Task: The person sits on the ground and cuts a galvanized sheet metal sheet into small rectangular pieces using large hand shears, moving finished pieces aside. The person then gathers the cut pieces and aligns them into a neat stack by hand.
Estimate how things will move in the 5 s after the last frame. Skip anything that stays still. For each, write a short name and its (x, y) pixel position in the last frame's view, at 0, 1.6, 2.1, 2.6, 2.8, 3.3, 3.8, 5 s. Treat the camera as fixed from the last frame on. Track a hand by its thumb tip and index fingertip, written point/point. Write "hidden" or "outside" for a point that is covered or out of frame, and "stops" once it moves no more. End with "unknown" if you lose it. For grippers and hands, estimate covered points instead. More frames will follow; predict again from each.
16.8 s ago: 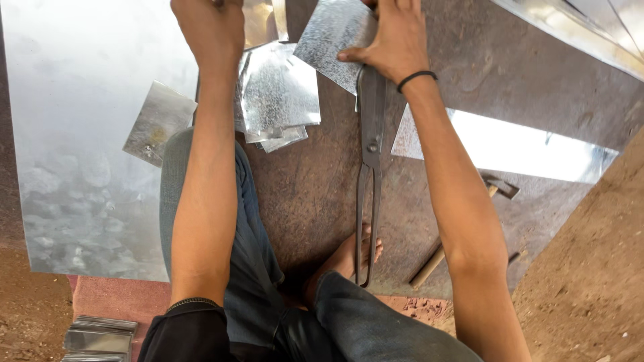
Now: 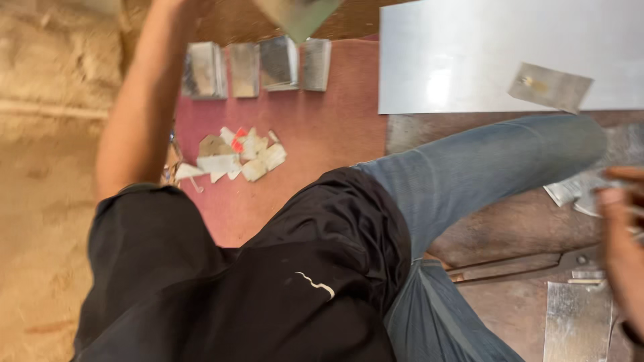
large iron hand shears: (563, 261) (563, 261) (563, 261) (563, 261) (563, 261) (563, 261) (563, 261) (548, 300)
long galvanized metal strip: (578, 324) (578, 324) (578, 324) (578, 324) (578, 324) outside outside (591, 361)
stained rectangular metal template: (549, 87) (549, 87) (549, 87) (549, 87) (549, 87) (549, 87) (549, 87) (543, 235)
stack of cut metal rectangles: (297, 16) (210, 73) (203, 72) (203, 72) (203, 72) (203, 72) (203, 72) hidden
left hand: (257, 10)/outside (223, 68)/(177, 25) (363, 35)/outside (630, 209)/outside (619, 213)/(640, 196) (570, 184)/(630, 142) (608, 125)/outside (544, 218)/(540, 206)

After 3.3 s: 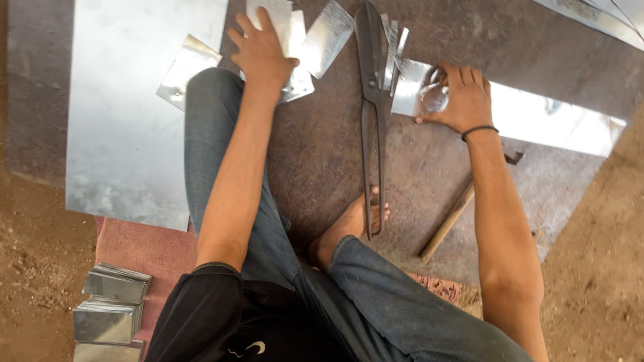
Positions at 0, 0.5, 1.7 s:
large iron hand shears: (372, 96) (372, 96) (365, 153)
long galvanized metal strip: (508, 109) (489, 103) (450, 122)
stained rectangular metal template: (186, 70) (186, 70) (333, 113)
left hand: (295, 62)/(256, 6) (231, 26)/outside (319, 104)/(309, 99)
right hand: (418, 123)/(445, 66) (418, 119)/(445, 67) (354, 174)/(389, 158)

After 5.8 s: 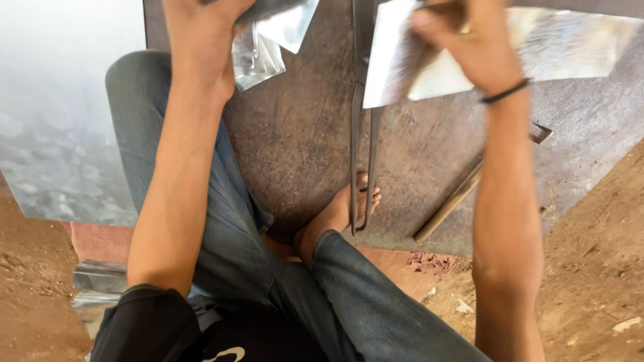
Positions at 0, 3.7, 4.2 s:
large iron hand shears: (364, 85) (370, 98) (371, 84)
long galvanized metal strip: (503, 50) (482, 59) hidden
right hand: (414, 19)/outside (355, 161)/(371, 157) unknown

